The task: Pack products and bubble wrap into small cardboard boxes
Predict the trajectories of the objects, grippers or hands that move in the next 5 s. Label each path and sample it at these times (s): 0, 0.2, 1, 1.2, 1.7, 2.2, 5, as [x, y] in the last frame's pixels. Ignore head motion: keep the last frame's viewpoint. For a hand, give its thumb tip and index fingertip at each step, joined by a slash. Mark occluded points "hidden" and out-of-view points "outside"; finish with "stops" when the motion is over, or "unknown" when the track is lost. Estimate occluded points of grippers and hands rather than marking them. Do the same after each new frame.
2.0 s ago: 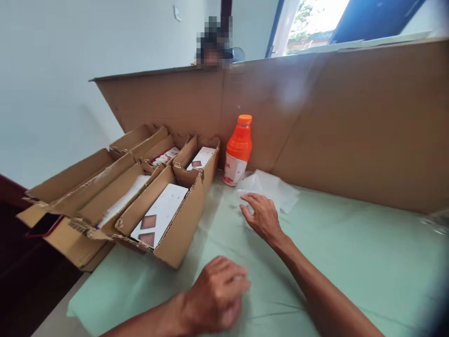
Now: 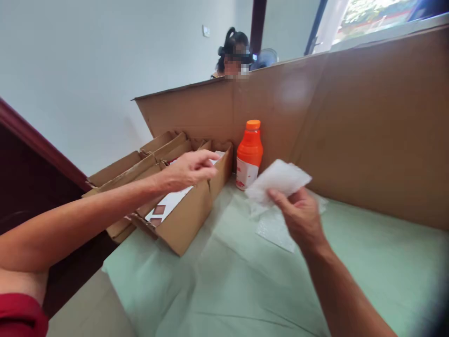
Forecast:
long bubble wrap strip: [281, 180] [294, 189] [357, 232] stops
wide bubble wrap sheet: hidden hidden [156, 162] [229, 190] [281, 204] stops
left hand: [213, 172]/[217, 165] [161, 170]/[164, 168] [161, 155]/[160, 152] [223, 178]/[225, 169] [141, 158]/[144, 156] unknown

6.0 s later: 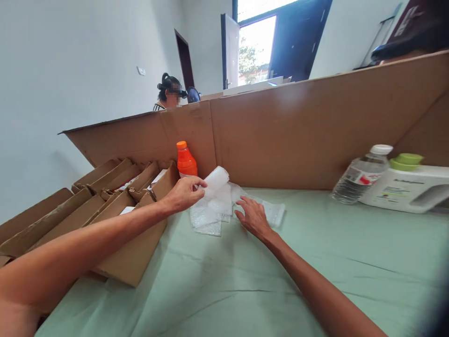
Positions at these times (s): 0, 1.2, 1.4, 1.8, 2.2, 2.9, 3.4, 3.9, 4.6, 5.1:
cardboard box with long white carton: [126, 239] [126, 239] [126, 239] [130, 236] [143, 279] [205, 256] [209, 241] [208, 241] [205, 236] [205, 237]
long bubble wrap strip: [270, 212] [270, 212] [270, 212] [270, 212] [270, 212] [270, 212] [270, 212] [275, 206] [284, 259] [280, 259]
curled bubble wrap piece: [216, 180] [218, 189] stops
left hand: [200, 190]/[205, 187] [170, 265]/[172, 243] [123, 257]/[121, 233] [101, 266]/[118, 239] unknown
right hand: [238, 210]/[235, 203] [250, 216]/[251, 211] [254, 204]/[255, 202] [228, 250]/[225, 244] [209, 286]/[205, 270] [249, 299]/[238, 272] [273, 234]/[263, 224] [295, 215]/[292, 216] outside [306, 285]/[302, 269]

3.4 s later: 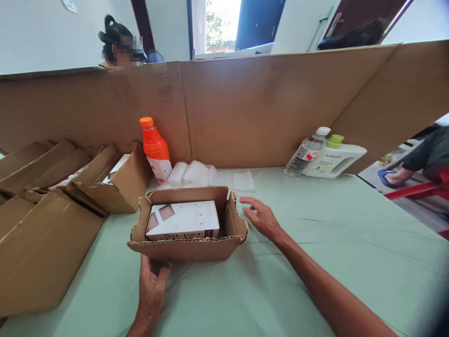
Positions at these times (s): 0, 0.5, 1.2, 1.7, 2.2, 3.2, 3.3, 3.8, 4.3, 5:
cardboard box with long white carton: [188, 227] [187, 227] [183, 224] [184, 225] [187, 226] [184, 220] [183, 222] [179, 232] stops
long bubble wrap strip: [235, 180] [247, 184] [258, 232] [253, 230] [254, 225] [246, 237] [246, 242] [250, 316] [252, 312] [248, 317]
left hand: [167, 258]/[155, 240] [168, 257]/[155, 239] [168, 259]/[156, 242] [167, 260]/[156, 243] [167, 258]/[157, 244] [165, 255]/[152, 236] [163, 258]/[147, 237] outside/[223, 329] outside/[232, 305] outside/[229, 315]
right hand: [246, 210]/[237, 202] [262, 190]/[259, 191] [278, 321]/[272, 320] [272, 247]/[268, 234] [235, 263]/[232, 242] [265, 264]/[261, 264] [267, 276]/[261, 274] outside outside outside

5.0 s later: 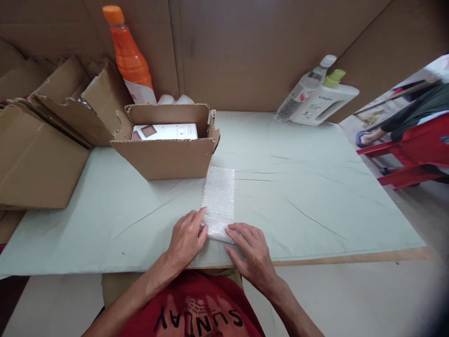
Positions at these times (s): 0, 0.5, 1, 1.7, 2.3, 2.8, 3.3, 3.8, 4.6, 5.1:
cardboard box with long white carton: [167, 142] [167, 142] [167, 142] [167, 142] [167, 142] [167, 142] [181, 146] [179, 146] [174, 146] [232, 175]
long bubble wrap strip: [219, 204] [213, 211] [210, 217] [206, 217] [208, 224] [231, 155] [206, 126] [203, 128] [206, 133] [266, 173]
left hand: [202, 225]/[206, 209] [200, 228]/[205, 214] [197, 232]/[205, 217] [194, 220]/[196, 205] [193, 227]/[199, 202] [144, 180]/[124, 161] [157, 178]/[140, 162] [158, 178]/[141, 161] [152, 175]/[135, 159] [189, 197]/[182, 179]
right hand: [231, 239]/[226, 230] [229, 232]/[226, 221] [227, 234]/[223, 223] [217, 219]/[215, 209] [218, 227]/[217, 208] [244, 154]/[243, 144] [211, 116]/[215, 117] [204, 129]/[202, 131] [207, 167]/[209, 149] [251, 206]/[256, 203]

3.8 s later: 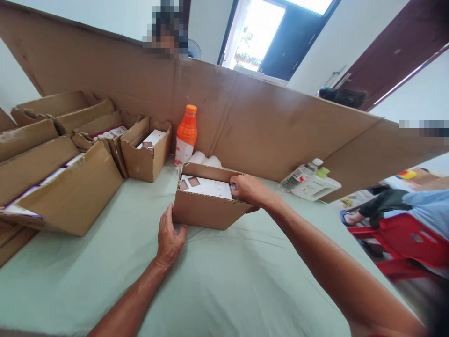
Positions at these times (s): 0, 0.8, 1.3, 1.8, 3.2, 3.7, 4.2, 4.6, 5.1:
cardboard box with long white carton: [212, 198] [210, 199] [258, 240] [224, 237] [330, 243] [326, 223] [323, 208] stops
long bubble wrap strip: [234, 189] [236, 193] [289, 244] [257, 253] [362, 262] hidden hidden hidden hidden
left hand: [181, 223]/[172, 203] [181, 220]/[170, 201] [215, 252]/[210, 230] [187, 243]/[175, 226] [242, 261]/[237, 239] [225, 269]/[225, 258] [225, 269]/[230, 260] [220, 262]/[227, 249] [157, 154]/[149, 132]
right hand: [236, 190]/[232, 191] [235, 225]/[235, 207] [276, 277]/[280, 275] [255, 299]/[271, 273] [323, 271]/[370, 269] unknown

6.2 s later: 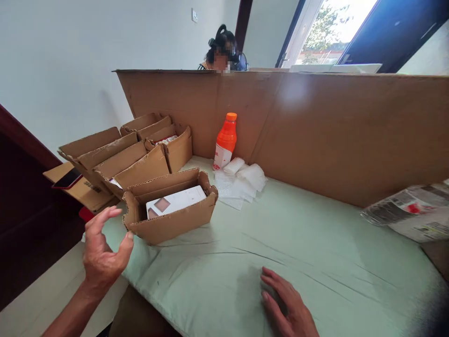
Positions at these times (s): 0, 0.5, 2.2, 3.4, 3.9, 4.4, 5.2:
cardboard box with white carton: [170, 207] [168, 209] [247, 212] [240, 208] [247, 211] [249, 213] [239, 206]
curled bubble wrap piece: [252, 177] [252, 177] [252, 177] [296, 204] hidden hidden hidden
small bubble wrap roll: [234, 167] [234, 167] [234, 167] [234, 167] [234, 167] [233, 167] [307, 236]
left hand: [133, 234]/[108, 210] [151, 236]/[141, 220] [206, 217]/[198, 206] [206, 217]/[201, 205] [204, 221]/[197, 206] [204, 220]/[198, 206] [202, 217]/[201, 210]
right hand: [265, 295]/[259, 278] [203, 224]/[203, 205] [262, 187]/[257, 177] [284, 193]/[286, 197] [255, 175]/[254, 175] [238, 167]/[234, 163] [314, 244]/[316, 239]

